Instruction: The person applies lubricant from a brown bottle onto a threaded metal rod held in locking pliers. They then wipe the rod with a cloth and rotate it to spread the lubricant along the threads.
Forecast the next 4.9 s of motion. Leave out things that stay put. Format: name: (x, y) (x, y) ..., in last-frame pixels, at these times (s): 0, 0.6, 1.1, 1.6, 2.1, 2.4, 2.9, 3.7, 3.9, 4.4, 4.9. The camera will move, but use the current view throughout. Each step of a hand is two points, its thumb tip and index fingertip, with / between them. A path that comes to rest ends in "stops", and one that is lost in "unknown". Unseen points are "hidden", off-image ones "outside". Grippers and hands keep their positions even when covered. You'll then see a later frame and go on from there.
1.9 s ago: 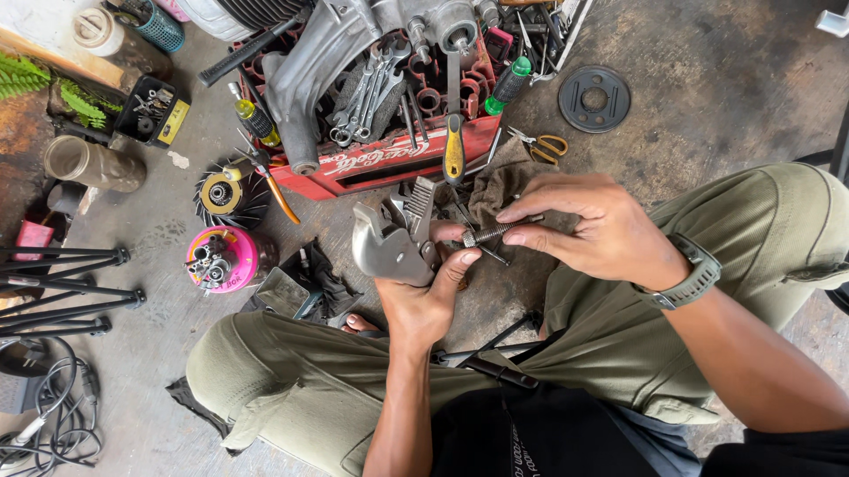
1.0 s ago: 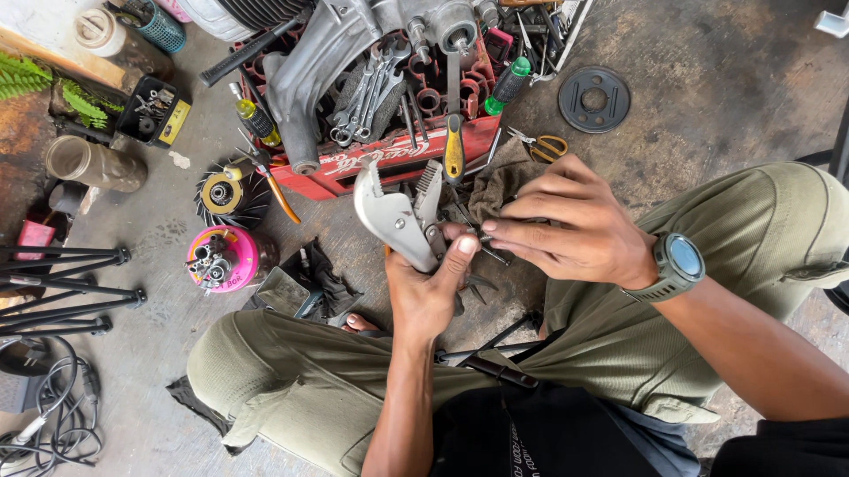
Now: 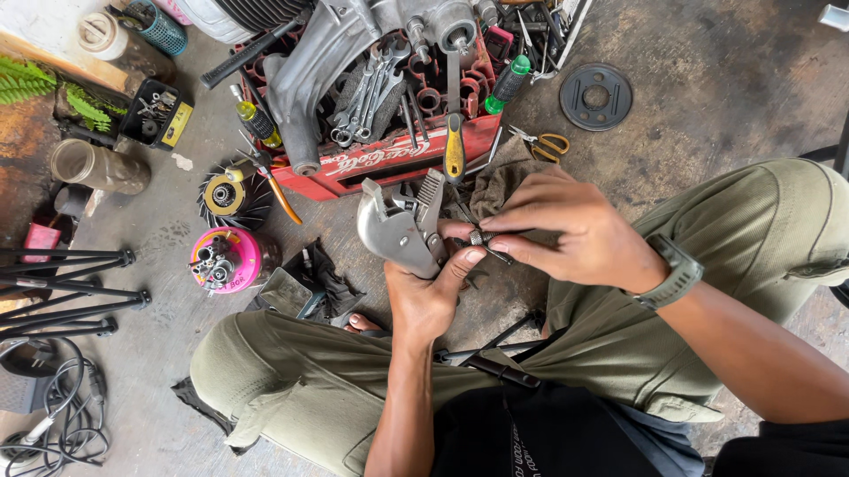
silver locking pliers: (417, 252) (404, 248) (403, 247) (325, 252) (301, 255) (290, 260) (281, 270) (284, 266) (288, 264) (291, 255) (331, 237)
threaded metal rod: (488, 236) (496, 227) (497, 223) (399, 197) (364, 194) (349, 194) (343, 202) (350, 201) (352, 199) (358, 197) (399, 189)
left hand: (483, 241)/(471, 228) (471, 240)/(456, 223) (467, 235)/(451, 220) (377, 222)/(371, 217) (342, 223)/(335, 216) (330, 228)/(324, 224) (321, 237)/(317, 231) (328, 232)/(323, 226) (329, 230)/(326, 225) (333, 227)/(329, 222) (376, 215)/(367, 209)
right hand: (495, 245)/(479, 224) (496, 240)/(485, 222) (504, 231)/(491, 211) (540, 161)/(522, 138) (493, 196)/(492, 186) (453, 186)/(445, 162) (393, 153)/(388, 114) (396, 130)/(387, 119) (431, 111)/(395, 127) (523, 124)/(513, 150) (495, 187)/(507, 189)

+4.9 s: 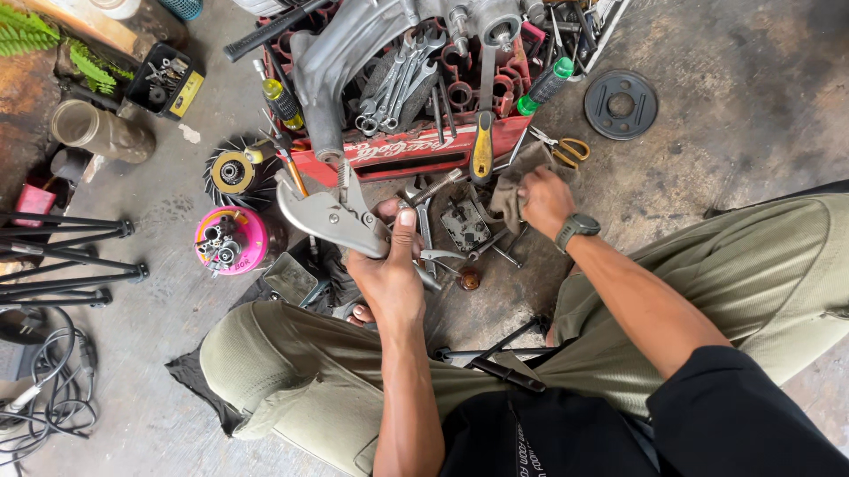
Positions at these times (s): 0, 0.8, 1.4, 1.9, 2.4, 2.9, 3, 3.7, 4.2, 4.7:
silver locking pliers: (358, 231) (401, 232) (400, 231) (403, 229) (400, 229) (424, 231) (428, 230) (411, 219) (380, 227) (401, 222)
threaded metal rod: (432, 187) (496, 209) (489, 206) (492, 205) (492, 206) (511, 210) (509, 211) (523, 205) (576, 211) (530, 273)
brown rag: (515, 189) (564, 154) (558, 171) (554, 164) (557, 193) stops
left hand: (408, 212)/(397, 204) (463, 228)/(453, 211) (460, 225)/(451, 211) (461, 223)/(451, 212) (462, 226)/(453, 212) (485, 228)/(471, 213) (490, 228)/(474, 212) (452, 205)/(468, 211) (358, 204)/(390, 188) (370, 199)/(402, 186)
right hand: (515, 188)/(526, 191) (568, 157)/(587, 152) (573, 139)/(573, 148) (588, 127)/(578, 138) (608, 110)/(554, 128) (560, 215)/(544, 171) (520, 241)/(510, 202) (517, 210)/(519, 200) (580, 216)/(580, 214) (564, 295)/(568, 275)

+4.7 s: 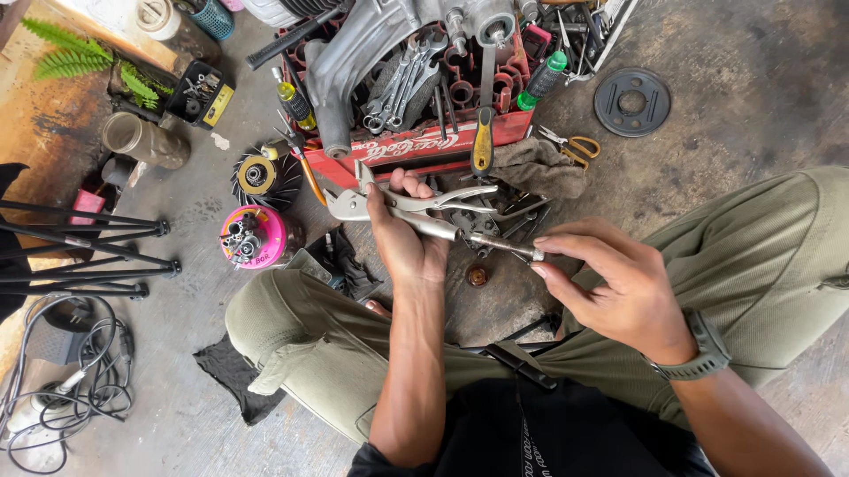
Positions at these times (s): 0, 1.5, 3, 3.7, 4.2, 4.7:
silver locking pliers: (398, 209) (387, 215) (370, 229) (366, 232) (370, 232) (400, 216)
threaded metal rod: (505, 245) (497, 249) (480, 262) (479, 263) (483, 265) (509, 229)
left hand: (369, 187)/(398, 175) (353, 193)/(392, 178) (342, 214)/(376, 201) (336, 218)/(372, 207) (341, 218)/(377, 205) (408, 204)/(407, 196)
right hand: (539, 266)/(541, 246) (523, 254)/(513, 258) (510, 262)/(496, 290) (506, 262)/(503, 280) (510, 266)/(500, 299) (537, 241)/(528, 237)

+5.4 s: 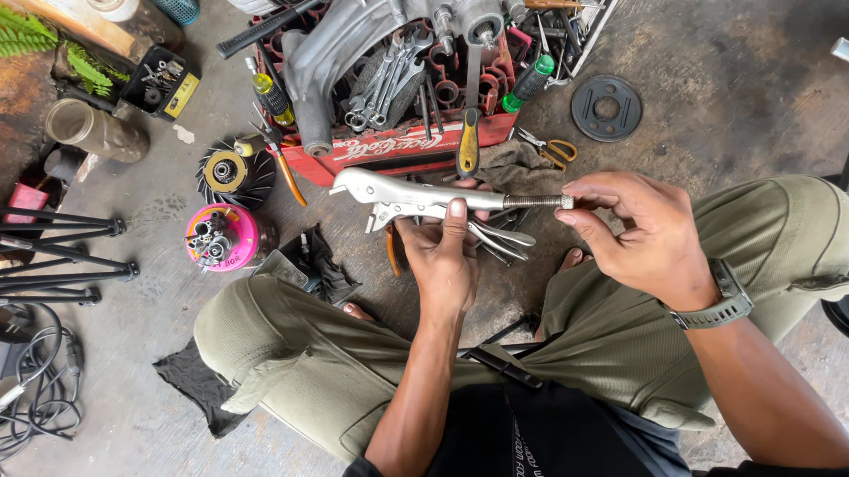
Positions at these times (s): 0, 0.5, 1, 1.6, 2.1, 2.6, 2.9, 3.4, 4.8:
silver locking pliers: (424, 203) (416, 206) (420, 206) (400, 215) (393, 214) (394, 214) (396, 214) (402, 209) (419, 198)
threaded metal rod: (536, 201) (534, 204) (538, 207) (526, 223) (524, 225) (524, 223) (519, 218) (521, 212) (558, 182)
left hand: (457, 202)/(431, 196) (455, 203)/(423, 210) (458, 204)/(417, 189) (435, 208)/(392, 209) (435, 211)/(399, 210) (437, 207)/(398, 208) (437, 203)/(404, 213) (442, 198)/(411, 208) (464, 255)/(422, 176)
right hand: (560, 210)/(571, 192) (561, 209)/(566, 204) (573, 218)/(572, 216) (546, 238)/(561, 221) (545, 244)/(560, 223) (551, 243)/(556, 219) (548, 231)/(550, 224) (551, 211)/(554, 233) (579, 201)/(588, 173)

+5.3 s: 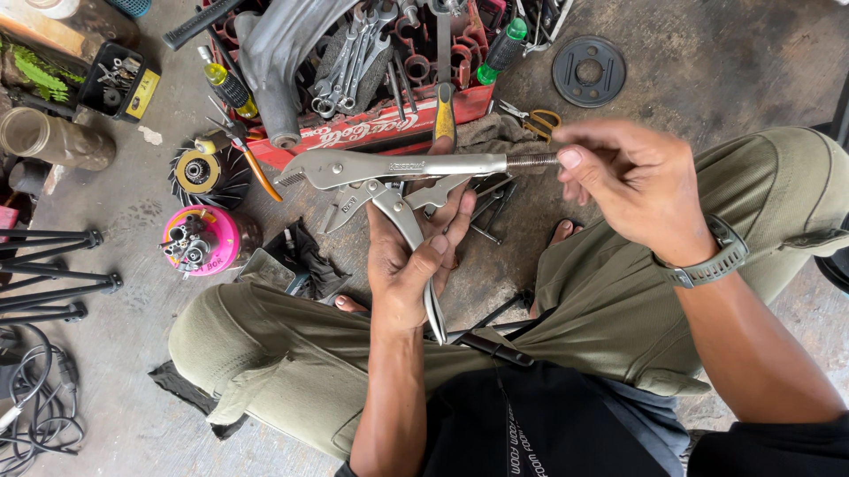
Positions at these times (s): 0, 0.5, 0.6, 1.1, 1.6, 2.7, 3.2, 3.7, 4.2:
right hand: (562, 156)/(554, 136) (568, 149)/(577, 190) (578, 144)/(573, 195) (569, 167)/(568, 187) (576, 153)/(586, 206) (569, 172)/(551, 185) (565, 162)/(552, 187) (568, 153)/(554, 186) (561, 139)/(556, 190)

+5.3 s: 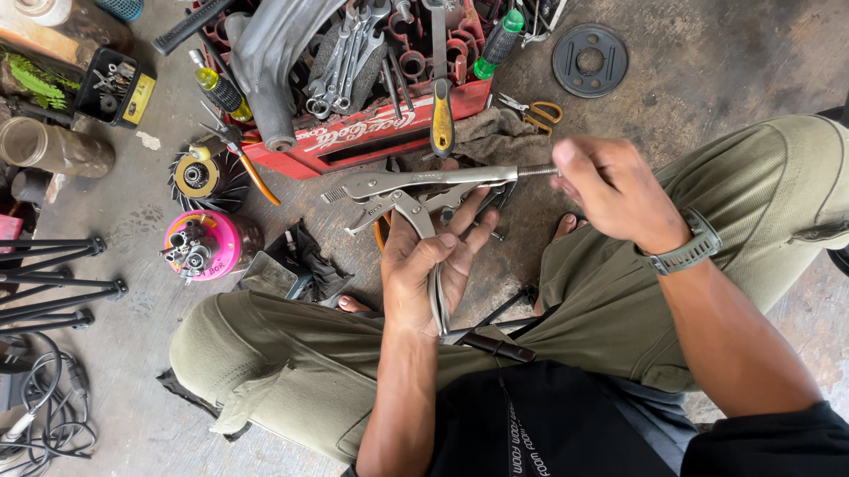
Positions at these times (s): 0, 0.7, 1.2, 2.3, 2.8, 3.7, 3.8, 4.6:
silver locking pliers: (414, 195) (405, 193) (404, 191) (391, 189) (394, 196) (385, 209) (388, 203) (375, 215)
threaded metal rod: (539, 170) (527, 167) (527, 169) (524, 182) (513, 188) (502, 194) (506, 187) (492, 213)
left hand: (456, 247)/(426, 176) (447, 242)/(417, 173) (446, 245)/(417, 172) (354, 204)/(382, 147) (406, 199)/(410, 165) (379, 201)/(387, 181) (387, 194)/(402, 176) (369, 197)/(373, 178)
right hand: (553, 145)/(568, 194) (549, 155)/(552, 194) (554, 154)/(554, 194) (542, 160)/(546, 213) (526, 182)/(524, 206) (518, 173)/(525, 221) (524, 168)/(521, 208) (506, 216)/(510, 219)

